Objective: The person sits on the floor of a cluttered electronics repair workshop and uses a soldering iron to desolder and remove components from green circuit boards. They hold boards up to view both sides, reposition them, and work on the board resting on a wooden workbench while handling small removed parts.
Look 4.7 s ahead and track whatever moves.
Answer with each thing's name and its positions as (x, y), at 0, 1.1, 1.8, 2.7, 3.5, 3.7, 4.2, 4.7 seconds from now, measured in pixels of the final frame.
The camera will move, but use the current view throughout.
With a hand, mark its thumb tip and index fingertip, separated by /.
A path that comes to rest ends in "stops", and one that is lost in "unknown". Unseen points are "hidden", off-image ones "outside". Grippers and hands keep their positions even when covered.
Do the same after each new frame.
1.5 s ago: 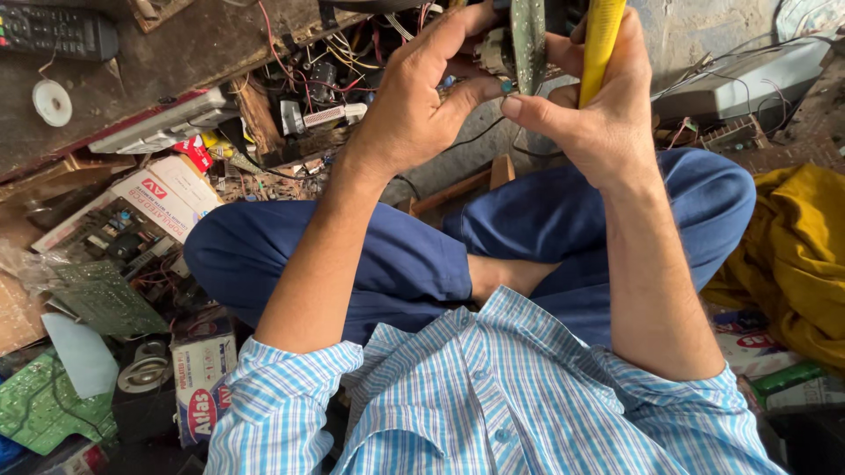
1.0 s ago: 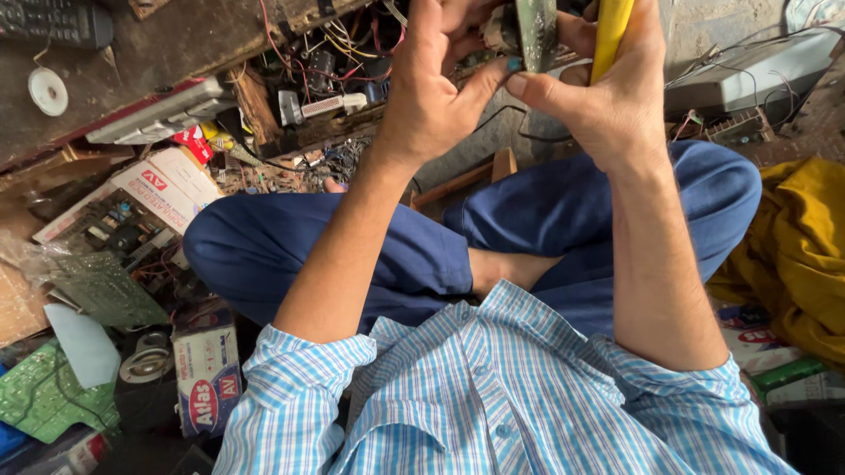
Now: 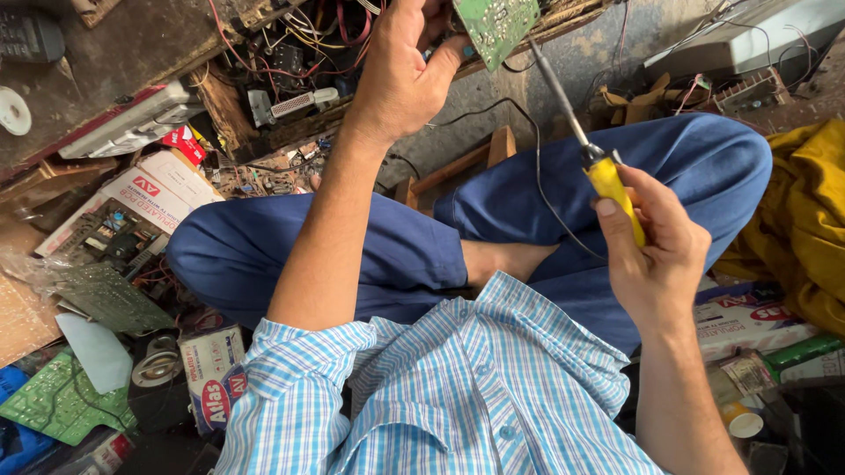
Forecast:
yellow-handled soldering iron: (598, 166) (583, 148) (587, 144) (587, 153) (575, 154) (578, 155) (590, 140) (593, 133)
left hand: (467, 38)/outside (474, 37)/(469, 3) (467, 40)/outside (463, 40)/outside (461, 39)/outside (458, 40)/outside (458, 40)/outside (462, 40)/outside
right hand: (607, 200)/(621, 171) (588, 180)/(601, 146) (596, 177)/(608, 145) (595, 184)/(609, 157) (583, 187)/(594, 157) (586, 186)/(600, 156) (598, 172)/(613, 144) (600, 165)/(613, 138)

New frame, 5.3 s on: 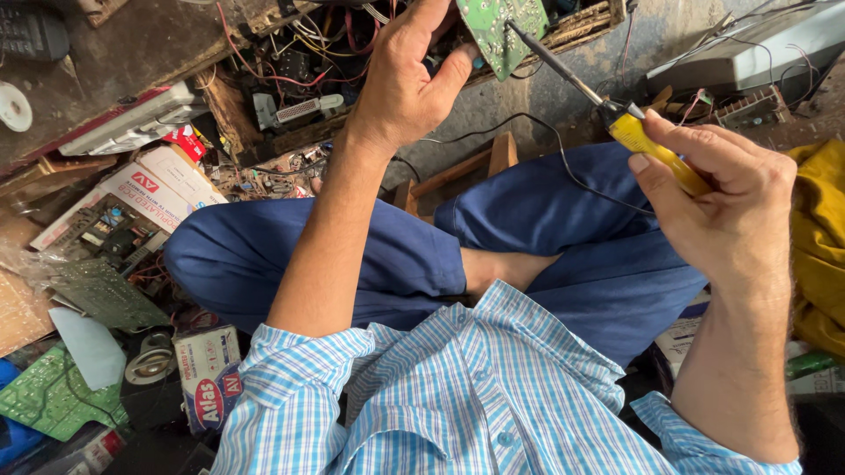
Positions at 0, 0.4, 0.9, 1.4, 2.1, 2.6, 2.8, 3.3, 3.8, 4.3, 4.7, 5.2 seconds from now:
yellow-handled soldering iron: (623, 125) (616, 149) (610, 156) (617, 150) (611, 145) (638, 135) (624, 141) (615, 135) (611, 141) (613, 141) (636, 136) (622, 136)
right hand: (639, 158)/(652, 117) (628, 179)/(643, 142) (624, 187)/(637, 151) (631, 183)/(646, 145) (626, 192)/(626, 158) (652, 174)/(661, 133) (644, 175)/(653, 137) (629, 164)/(640, 133) (625, 169)/(636, 142) (626, 168)/(637, 138) (647, 166)/(663, 131) (635, 169)/(646, 136)

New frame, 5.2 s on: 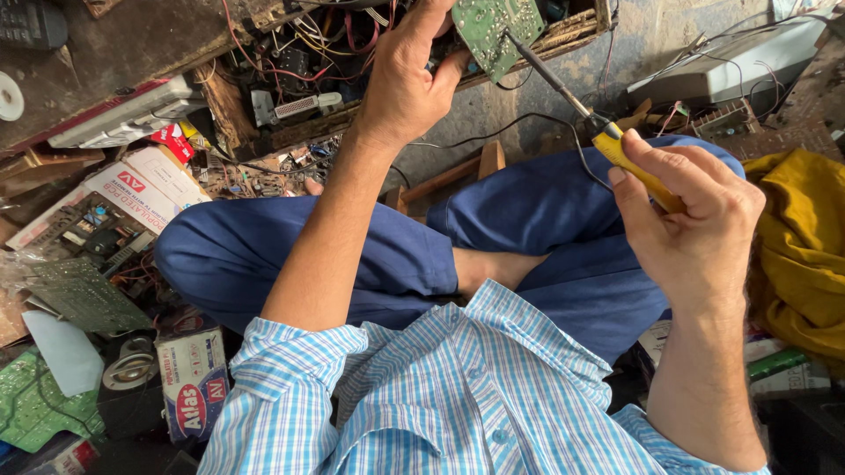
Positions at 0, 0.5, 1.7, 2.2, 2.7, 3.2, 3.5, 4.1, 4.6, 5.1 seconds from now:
yellow-handled soldering iron: (607, 137) (612, 133) (588, 120) (485, 74) hidden hidden hidden hidden hidden hidden
round white socket component: hidden hidden (394, 87) (328, 117) (305, 118) (317, 123) (390, 179) (423, 228) (417, 218) (416, 223)
left hand: (470, 51)/outside (469, 56)/outside (417, 101)/(364, 29) (389, 122)/(309, 54) (345, 127)/(307, 86) (348, 140)/(313, 99) (411, 183)/(390, 136) (427, 212)/(430, 178) (403, 193)/(442, 189) (405, 200)/(444, 190)
right hand: (620, 169)/(630, 137) (624, 166)/(628, 137) (570, 156)/(577, 122) (475, 69)/(485, 55) (444, 1)/outside (449, 53)/(447, 37) (464, 174)/(464, 143) (451, 213)/(451, 177) (440, 221)/(440, 172) (438, 225)/(438, 171)

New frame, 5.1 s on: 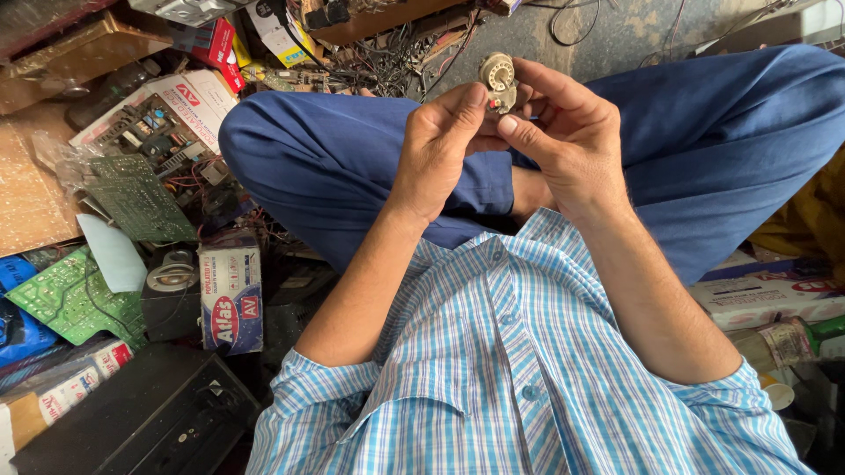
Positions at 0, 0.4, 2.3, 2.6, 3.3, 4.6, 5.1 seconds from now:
small green circuit board: hidden hidden hidden hidden hidden outside (321, 132)
round white socket component: (498, 83) (493, 83) hidden outside hidden hidden hidden
right hand: (504, 124)/(512, 64) (511, 122)/(515, 65) (653, 143)/(667, 111) (623, 119)/(634, 83) (606, 136)/(614, 99) (639, 10)/outside (653, 39)/outside

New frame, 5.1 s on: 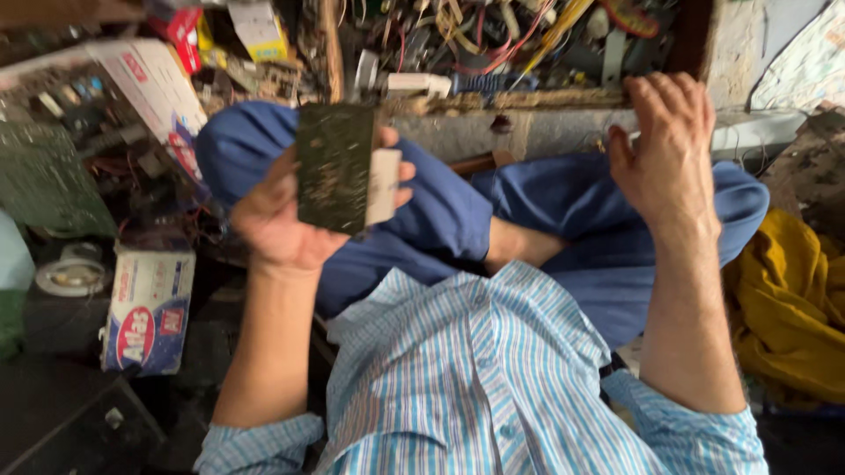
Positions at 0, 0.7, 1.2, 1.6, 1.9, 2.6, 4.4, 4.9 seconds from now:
small green circuit board: (335, 168) (525, 124) (528, 121) (535, 109) (536, 110) (537, 106) (659, 47) (663, 49)
left hand: (298, 181)/(362, 125) (478, 120)/(509, 112) (472, 118)/(507, 108) (475, 119)/(503, 101) (495, 141)/(496, 91) (495, 135)/(495, 93) unknown
right hand: (618, 133)/(634, 84) (502, 192)/(566, 65) (502, 190)/(562, 76) (497, 175)/(571, 68) (499, 169)/(577, 74) (498, 165)/(580, 74) (619, 94)/(697, 1) (624, 98)/(694, 20)

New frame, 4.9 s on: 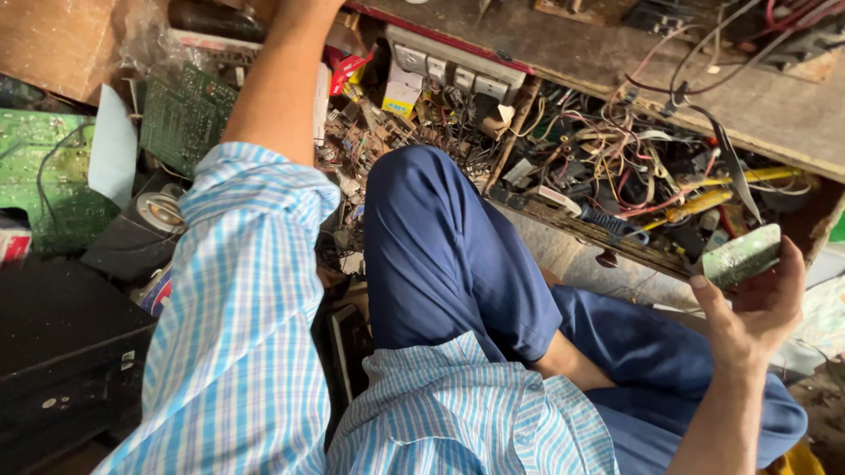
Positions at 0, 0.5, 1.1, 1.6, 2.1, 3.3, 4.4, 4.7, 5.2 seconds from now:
small green circuit board: (741, 256) (722, 251) (673, 245) (696, 199) (659, 177) hidden (670, 163) (665, 165) (674, 168)
thin metal needle: hidden hidden hidden hidden hidden (610, 193) (646, 149) (673, 167) (674, 163)
right hand: (696, 279)/(771, 246) (676, 275)/(762, 236) (631, 260)/(730, 237) (645, 219)/(746, 201) (631, 206)/(711, 185) unknown

